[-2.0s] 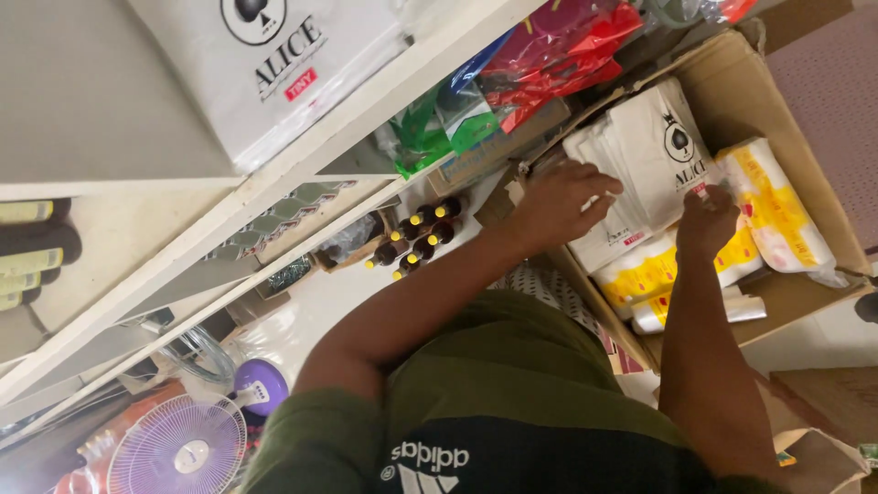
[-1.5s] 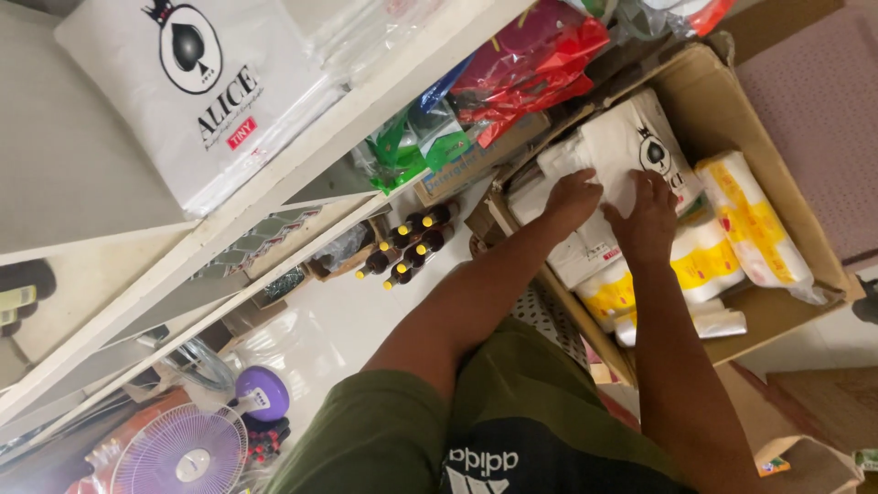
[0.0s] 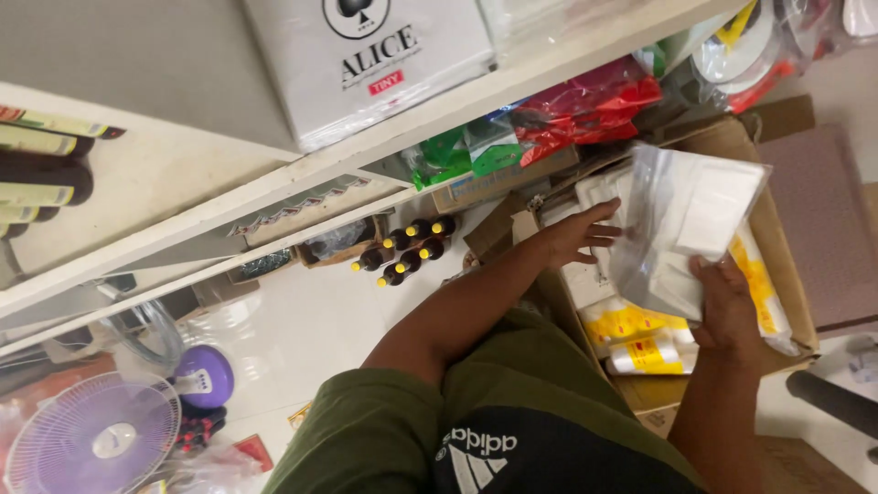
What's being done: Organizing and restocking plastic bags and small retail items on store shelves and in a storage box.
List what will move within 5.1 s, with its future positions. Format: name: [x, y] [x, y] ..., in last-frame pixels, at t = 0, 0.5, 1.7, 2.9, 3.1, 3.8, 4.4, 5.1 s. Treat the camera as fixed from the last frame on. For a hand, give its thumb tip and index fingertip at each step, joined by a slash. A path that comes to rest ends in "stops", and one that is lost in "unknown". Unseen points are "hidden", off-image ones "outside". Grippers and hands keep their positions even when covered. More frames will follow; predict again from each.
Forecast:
white ALICE Tiny plastic bag pack: [686, 231] [634, 190] [597, 202] [420, 7] outside outside outside [369, 15]
left hand: [613, 202]/[615, 217] [569, 199]/[577, 186] [596, 197]/[609, 197] [341, 29]/outside outside [314, 7]/outside [304, 16]/outside outside
right hand: [694, 261]/[694, 237] [687, 225]/[685, 199] [693, 210]/[683, 200] unknown

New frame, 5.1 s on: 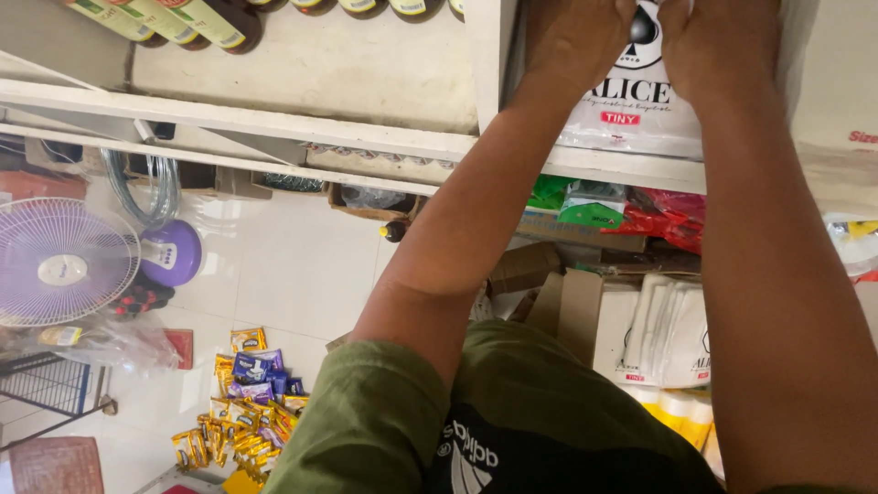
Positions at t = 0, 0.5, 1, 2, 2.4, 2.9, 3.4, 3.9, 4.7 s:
white ALICE Tiny plastic bag pack: [642, 58] [632, 49] [638, 40] [626, 29] [626, 35] [612, 50] [638, 61] stops
left hand: [618, 9]/[620, 2] [606, 18]/[596, 12] [619, 13]/[589, 8] outside outside outside outside outside [847, 63]/[812, 63]
right hand: outside outside/[685, 13] unknown

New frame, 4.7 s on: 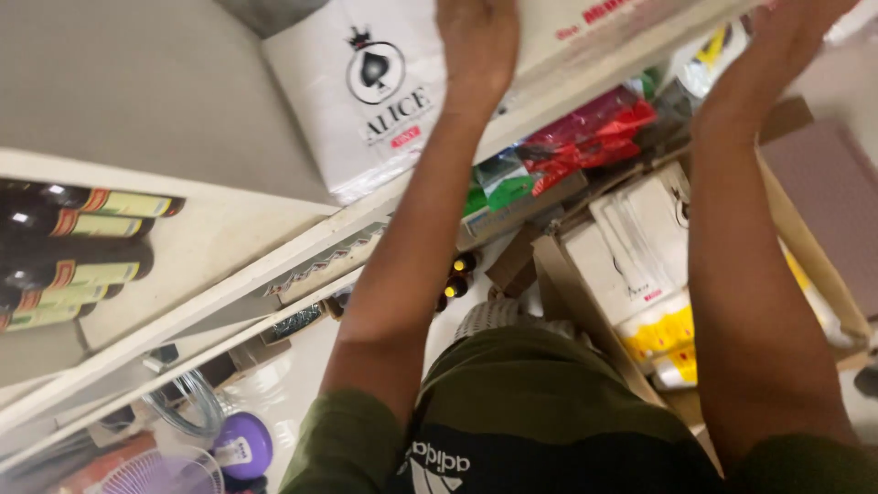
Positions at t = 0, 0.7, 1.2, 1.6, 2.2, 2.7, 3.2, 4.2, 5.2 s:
white ALICE Tiny plastic bag pack: [663, 220] [663, 220] [663, 220] [684, 258] [635, 278] [615, 291] [663, 259] outside [377, 40]
left hand: outside/[491, 2] [629, 284]/[634, 281] [648, 288]/[651, 278] [675, 289]/[662, 282] [619, 282]/[612, 280] [600, 289]/[596, 280] [604, 263]/[597, 246] [289, 42]/[270, 16] [307, 79]/[258, 50]
right hand: [800, 11]/outside [683, 294]/[711, 277] [687, 290]/[694, 291] [698, 301]/[702, 294] [676, 326]/[689, 317] [685, 312]/[681, 316] [694, 294]/[706, 262] outside [402, 10]/outside

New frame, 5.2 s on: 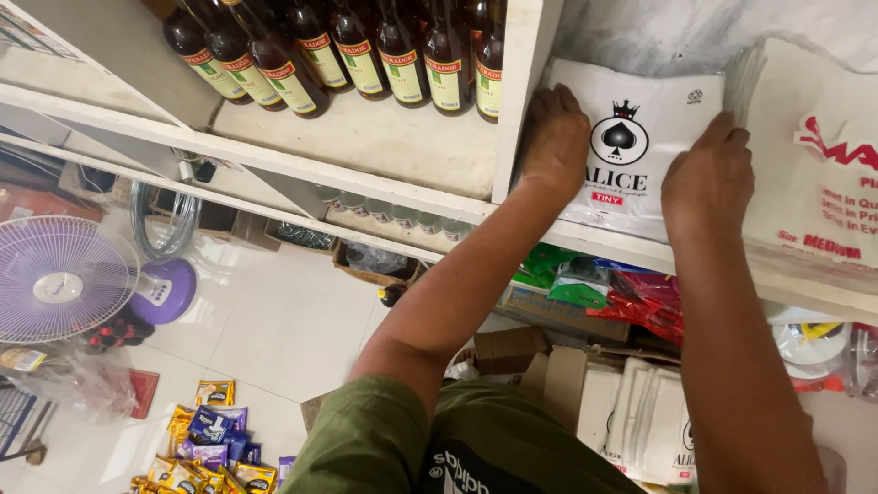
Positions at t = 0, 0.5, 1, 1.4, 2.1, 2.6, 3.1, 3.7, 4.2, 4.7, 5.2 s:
white ALICE Tiny plastic bag pack: [628, 144] [610, 152] [611, 149] [607, 157] [596, 162] stops
left hand: [567, 129]/[557, 85] [597, 112]/[582, 72] [593, 112]/[578, 74] [579, 121]/[566, 73] [573, 137]/[549, 92] [570, 135]/[546, 90] [566, 133]/[543, 88] [564, 135]/[542, 90] [565, 136]/[544, 89] [552, 133]/[539, 129] [563, 128]/[550, 111]
right hand: [690, 154]/[721, 126] [632, 122]/[663, 86] [632, 125]/[665, 92] [625, 126]/[661, 91] [655, 106]/[682, 64] [690, 118]/[724, 72] outside [718, 114]/[734, 75] [614, 137]/[644, 102] [643, 166]/[646, 158] [756, 413]/[748, 401]

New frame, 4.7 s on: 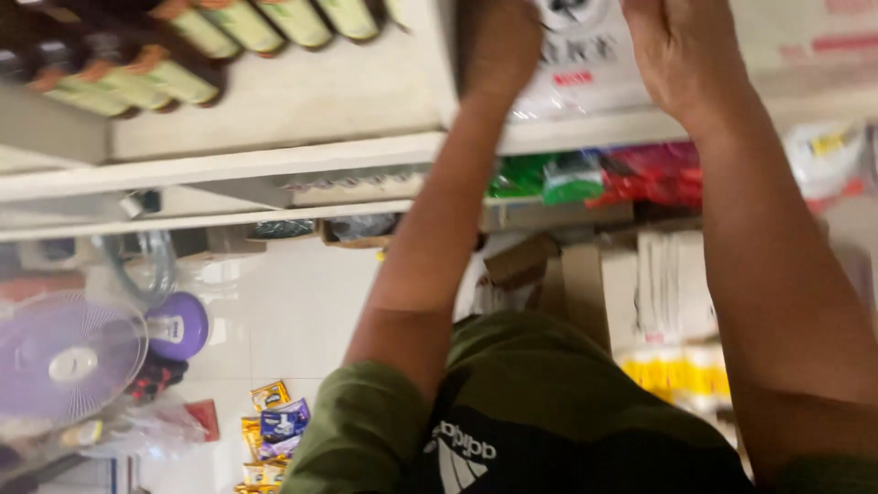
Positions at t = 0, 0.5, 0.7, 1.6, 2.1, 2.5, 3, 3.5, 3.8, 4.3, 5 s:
white ALICE Tiny plastic bag pack: [690, 285] [690, 285] [690, 285] [690, 285] [690, 285] [692, 336] [651, 334] [647, 342] [696, 316] [773, 115] outside
left hand: [527, 1]/[512, 1] outside outside [780, 292]/[807, 290] [661, 352]/[653, 347] [666, 357]/[642, 354] [621, 327]/[623, 315] [612, 317]/[620, 310] [643, 286]/[640, 285] [626, 113]/[634, 73] outside
right hand: [648, 4]/outside [827, 268]/[816, 257] [751, 344]/[742, 336] [688, 368]/[683, 369] [682, 376]/[673, 381] [636, 376]/[632, 370] [692, 397]/[682, 399] [686, 385]/[686, 382] [742, 370]/[750, 359] [867, 186]/outside outside

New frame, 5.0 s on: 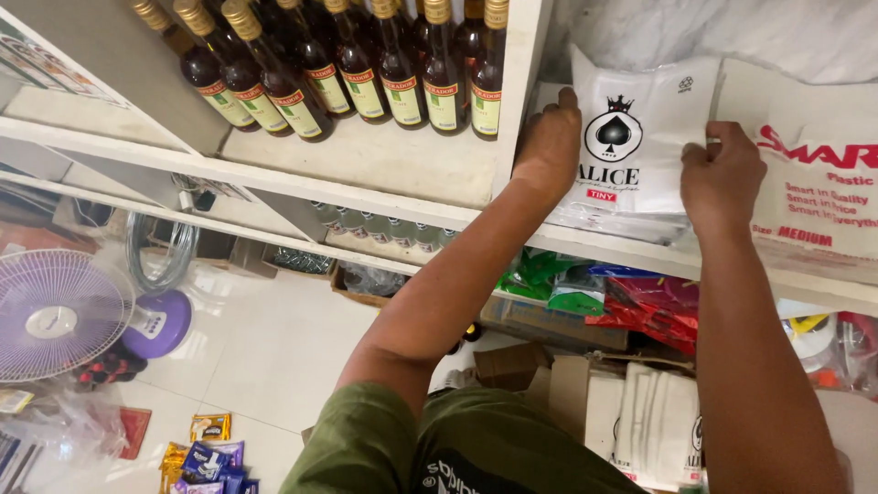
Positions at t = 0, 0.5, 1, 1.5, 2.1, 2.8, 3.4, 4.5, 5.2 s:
white ALICE Tiny plastic bag pack: [631, 140] [618, 143] [612, 147] [603, 150] [600, 161] [598, 168] [581, 159] [602, 159] [602, 154]
left hand: [562, 138]/[562, 103] [556, 142]/[549, 94] [566, 142]/[553, 104] [593, 148]/[564, 101] [590, 135]/[563, 89] [578, 126]/[562, 101] [594, 251]/[600, 180] [597, 154]/[580, 103] [593, 147]/[561, 92]
right hand: [693, 149]/[702, 134] [675, 150]/[687, 137] [677, 156]/[700, 132] [626, 137]/[642, 102] [618, 130]/[638, 93] [626, 127]/[654, 100] [597, 107]/[595, 90] [635, 115]/[650, 96] [624, 131]/[647, 100]

